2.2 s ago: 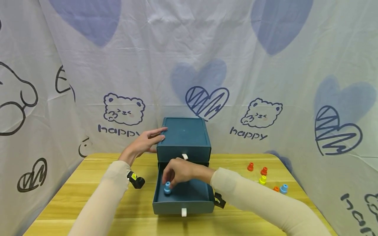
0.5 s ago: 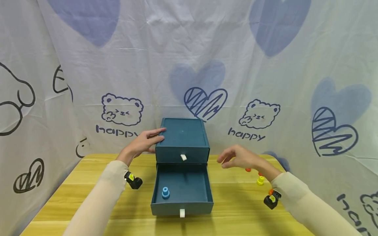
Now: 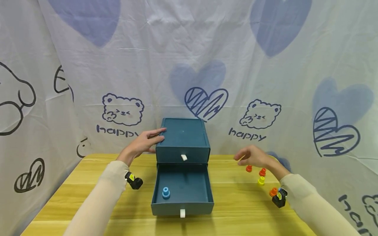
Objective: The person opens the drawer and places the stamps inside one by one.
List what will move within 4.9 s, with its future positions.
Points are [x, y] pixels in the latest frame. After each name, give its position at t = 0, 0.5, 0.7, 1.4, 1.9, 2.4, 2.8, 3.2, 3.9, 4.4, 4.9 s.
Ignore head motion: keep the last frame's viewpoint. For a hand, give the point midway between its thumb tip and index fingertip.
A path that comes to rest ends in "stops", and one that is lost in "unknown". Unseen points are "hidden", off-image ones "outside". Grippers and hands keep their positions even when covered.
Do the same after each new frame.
red stamp: [249, 168] [249, 168] [249, 168] [249, 168] [245, 171] [244, 172] [244, 170] [241, 167] [233, 169] [224, 168] [210, 168]
right hand: [232, 160] [240, 160] [242, 160] [243, 162] [241, 167] [240, 169] [239, 167] [235, 163] [227, 164] [219, 163] [205, 164]

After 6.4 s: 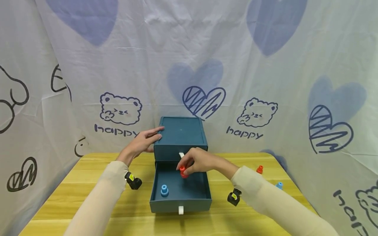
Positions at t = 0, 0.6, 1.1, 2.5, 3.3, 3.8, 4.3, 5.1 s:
red stamp: [184, 172] [181, 178] stops
right hand: [179, 169] [177, 174] [178, 173] [209, 159] [228, 160] [239, 163] [251, 170] [260, 178]

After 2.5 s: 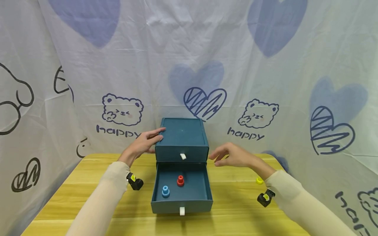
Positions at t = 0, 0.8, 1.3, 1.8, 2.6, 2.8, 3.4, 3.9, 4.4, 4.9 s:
right hand: [210, 160] [228, 161] [240, 164] [252, 171] [261, 179] [262, 180] [265, 182] [265, 185] stops

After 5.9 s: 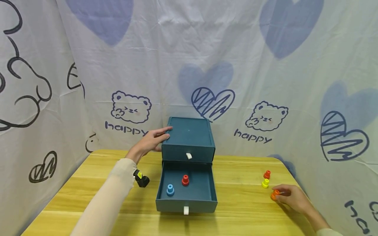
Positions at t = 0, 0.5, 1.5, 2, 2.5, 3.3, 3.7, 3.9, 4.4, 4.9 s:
orange stamp: [275, 195] [270, 189] [254, 183] [246, 180] [234, 179] [221, 173] [213, 172] [209, 174] [202, 179] [200, 182]
right hand: [268, 190] [262, 185] [247, 177] [239, 175] [229, 175] [216, 170] [208, 170] [204, 171] [198, 176] [196, 179]

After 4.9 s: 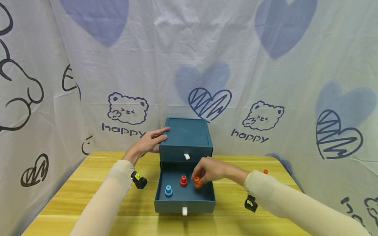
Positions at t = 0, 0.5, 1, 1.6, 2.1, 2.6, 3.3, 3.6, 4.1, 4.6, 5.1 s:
teal drawer with white pull tab: [185, 194] [185, 194] [185, 194] [185, 194] [185, 194] [185, 194] [185, 194] [185, 194] [185, 194] [184, 190] [184, 179]
right hand: [194, 179] [192, 181] [192, 182] [191, 178] [193, 173] [193, 182] [186, 208] [182, 211] [181, 211] [181, 204] [181, 188]

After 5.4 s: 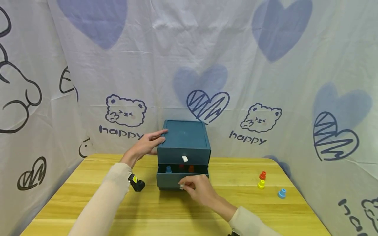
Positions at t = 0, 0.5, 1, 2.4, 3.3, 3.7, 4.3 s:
right hand: [180, 182] [181, 173] [180, 173] [179, 182] [179, 184] [179, 186] [178, 191]

